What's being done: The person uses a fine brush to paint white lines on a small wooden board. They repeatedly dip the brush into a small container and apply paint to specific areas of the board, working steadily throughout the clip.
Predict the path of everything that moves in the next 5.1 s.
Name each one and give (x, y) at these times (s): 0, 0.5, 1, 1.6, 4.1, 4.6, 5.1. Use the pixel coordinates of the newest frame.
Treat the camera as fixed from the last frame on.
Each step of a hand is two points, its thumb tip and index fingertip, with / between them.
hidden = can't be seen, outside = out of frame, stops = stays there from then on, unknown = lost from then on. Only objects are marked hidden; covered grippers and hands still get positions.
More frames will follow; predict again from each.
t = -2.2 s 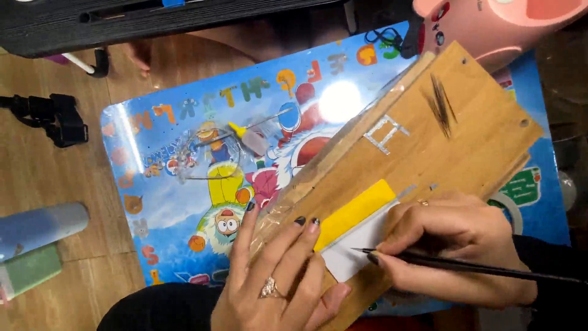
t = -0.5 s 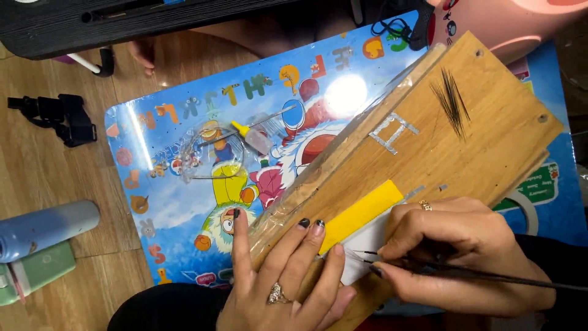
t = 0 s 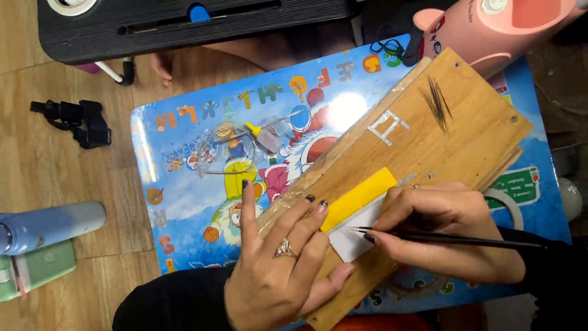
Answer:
thin black brush-like tweezers: (448, 238) (437, 243) (440, 242) (445, 239) hidden outside outside
left hand: (355, 262)/(320, 245) (350, 258)/(331, 219) (351, 259)/(323, 230) (352, 259)/(321, 240) unknown

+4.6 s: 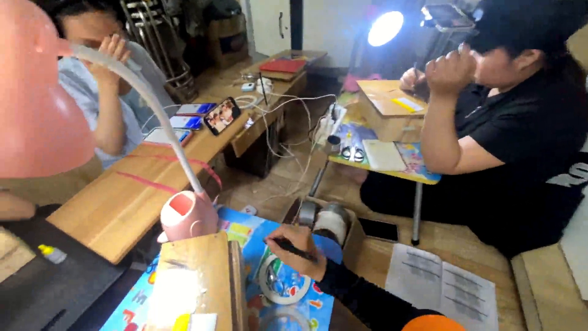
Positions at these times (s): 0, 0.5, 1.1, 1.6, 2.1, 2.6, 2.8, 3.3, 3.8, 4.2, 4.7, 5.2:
thin black brush-like tweezers: (290, 248) (278, 234) (214, 250) (205, 278) (202, 276) (208, 264) (213, 252) (190, 261) (194, 262) (190, 304) (191, 310) (190, 312)
right hand: (267, 243)/(266, 240) (251, 234)/(246, 229) (183, 268)/(188, 265) (170, 285)/(177, 286) (169, 288)/(171, 287) (179, 281)/(184, 283) (192, 276)/(198, 277) (169, 292)/(175, 289) (170, 291)/(179, 288) outside outside outside

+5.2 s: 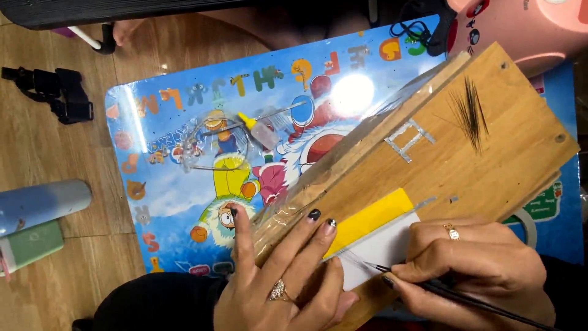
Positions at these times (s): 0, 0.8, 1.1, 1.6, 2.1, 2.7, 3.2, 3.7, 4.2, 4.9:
thin black brush-like tweezers: (473, 303) (470, 303) (472, 304) (474, 304) (476, 304) (477, 299) (494, 298) outside outside outside
left hand: (356, 300)/(338, 269) (359, 297)/(349, 257) (360, 297)/(349, 257) (361, 303)/(326, 278) (359, 301)/(332, 273) (361, 301)/(350, 261) (364, 299)/(348, 258) (360, 313)/(361, 270) (360, 322)/(349, 273) (359, 320)/(348, 275)
right hand: (382, 278)/(405, 284) (379, 276)/(409, 282) (380, 279)/(408, 284) (384, 280)/(405, 284) (388, 280)/(415, 287) (387, 279)/(414, 285) (399, 290)/(419, 287) (544, 233)/(566, 229) (505, 164)/(528, 164) (492, 172)/(513, 191)

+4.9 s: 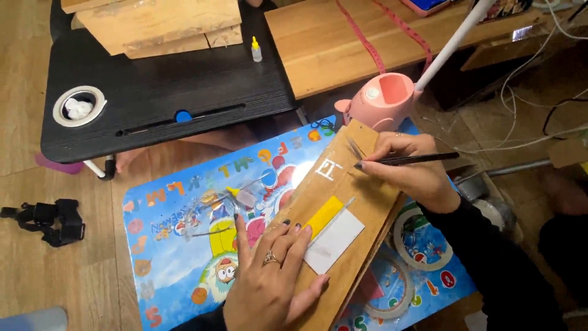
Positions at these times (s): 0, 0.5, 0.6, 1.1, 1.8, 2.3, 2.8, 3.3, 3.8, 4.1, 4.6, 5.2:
thin black brush-like tweezers: (406, 160) (388, 159) (390, 162) (388, 218) (373, 222) (373, 224) (376, 223) (379, 223) (383, 226) (384, 227) (383, 227) (388, 214)
left hand: (329, 274)/(309, 230) (330, 277)/(310, 233) (329, 276)/(310, 233) (328, 253)/(303, 244) (328, 250)/(311, 237) (329, 252)/(311, 236) (329, 252)/(317, 231) (329, 250)/(316, 230) (329, 252)/(315, 233) stops
right hand: (360, 165)/(370, 169) (346, 168)/(355, 173) (349, 168)/(358, 175) (340, 224)/(348, 226) (330, 225)/(339, 224) (331, 228)/(340, 227) (331, 226)/(341, 227) (331, 226)/(343, 226) (331, 228)/(343, 230) (332, 229)/(343, 230) (332, 230)/(342, 231) (336, 230)/(348, 228)

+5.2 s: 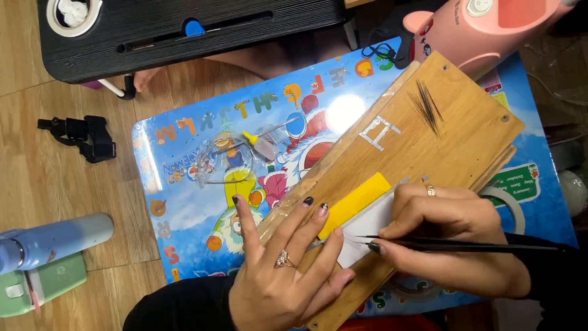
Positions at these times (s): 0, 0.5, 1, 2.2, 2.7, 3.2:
thin black brush-like tweezers: (461, 246) outside (541, 187) (516, 198) (494, 171) (492, 252)
left hand: (354, 269)/(340, 238) (357, 284)/(346, 235) (349, 280)/(336, 231) (345, 283)/(331, 238) (344, 284)/(329, 237) (354, 275)/(325, 234)
right hand: (371, 246)/(391, 248) (524, 174)/(546, 173) (472, 144)/(476, 149) (433, 172)/(447, 189) (416, 154)/(427, 166) (403, 241)/(413, 249)

